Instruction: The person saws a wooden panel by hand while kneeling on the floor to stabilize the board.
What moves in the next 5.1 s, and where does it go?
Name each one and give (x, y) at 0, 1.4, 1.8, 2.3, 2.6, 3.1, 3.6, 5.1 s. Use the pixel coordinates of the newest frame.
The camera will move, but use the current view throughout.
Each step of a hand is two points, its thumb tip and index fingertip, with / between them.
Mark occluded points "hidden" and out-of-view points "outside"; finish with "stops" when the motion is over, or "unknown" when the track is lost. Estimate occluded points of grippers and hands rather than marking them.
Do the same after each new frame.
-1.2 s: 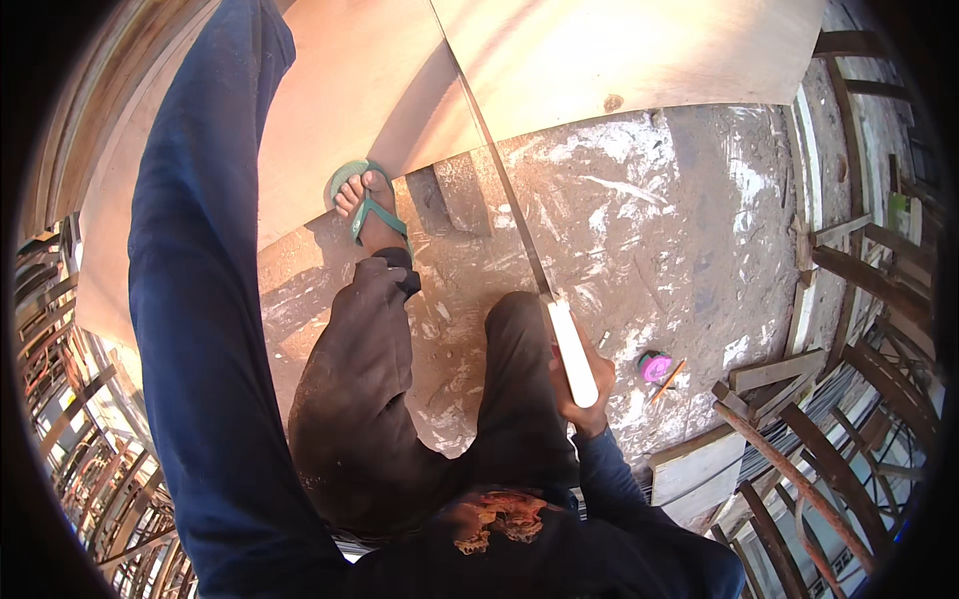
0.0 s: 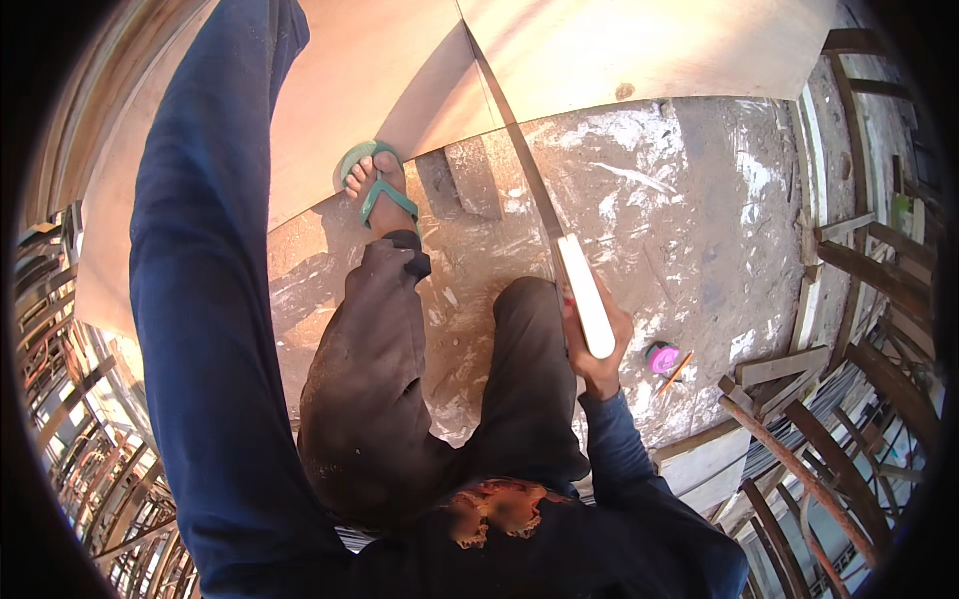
hand saw with white handle: (548, 217) (541, 225) (498, 101) (494, 87) (540, 190) (543, 199) (545, 202) (545, 230)
large plywood-faced wooden panel: (457, 37) (456, 40) (450, 24) (448, 16) (449, 23) (451, 25) (449, 22) (452, 33)
right hand: (571, 305)/(584, 250) (562, 315)/(571, 271) (526, 196)/(535, 150) (522, 187)/(529, 142) (568, 284)/(580, 242) (570, 297)/(581, 259) (574, 303)/(585, 265) (577, 347)/(590, 308)

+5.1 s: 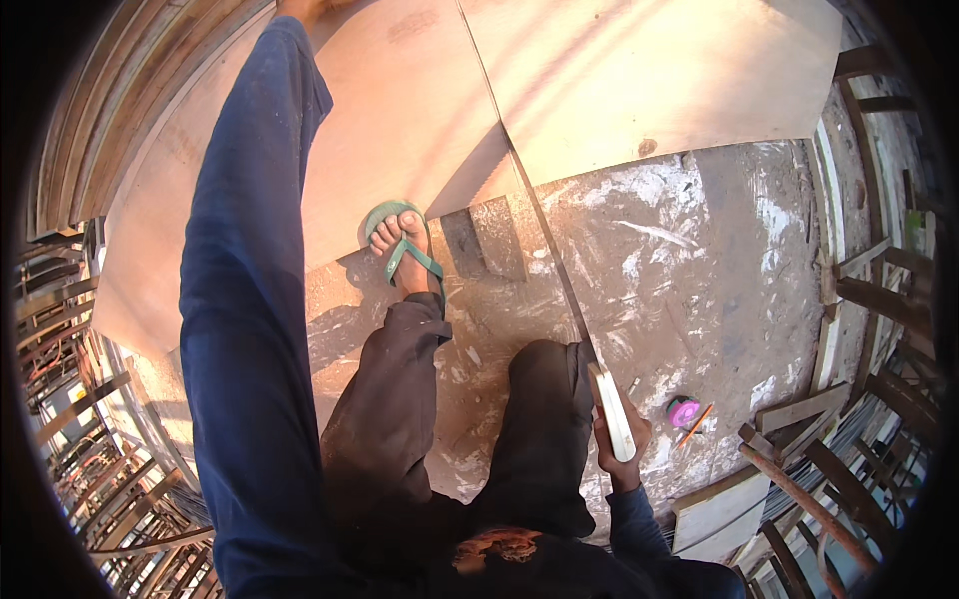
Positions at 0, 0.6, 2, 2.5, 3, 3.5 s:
hand saw with white handle: (569, 297) (567, 294) (513, 156) (578, 324) (666, 374) (641, 348)
large plywood-faced wooden panel: (477, 90) (469, 74) (473, 79) (478, 78) (490, 115) (494, 254)
left hand: outside outside outside (431, 5)/outside (445, 50)/(344, 17) (514, 277)/(437, 222)
right hand: (599, 412)/(612, 374) (593, 394)/(607, 364) (535, 245)/(544, 200) (606, 441)/(615, 414) (622, 471)/(654, 443) (590, 432)/(597, 421)

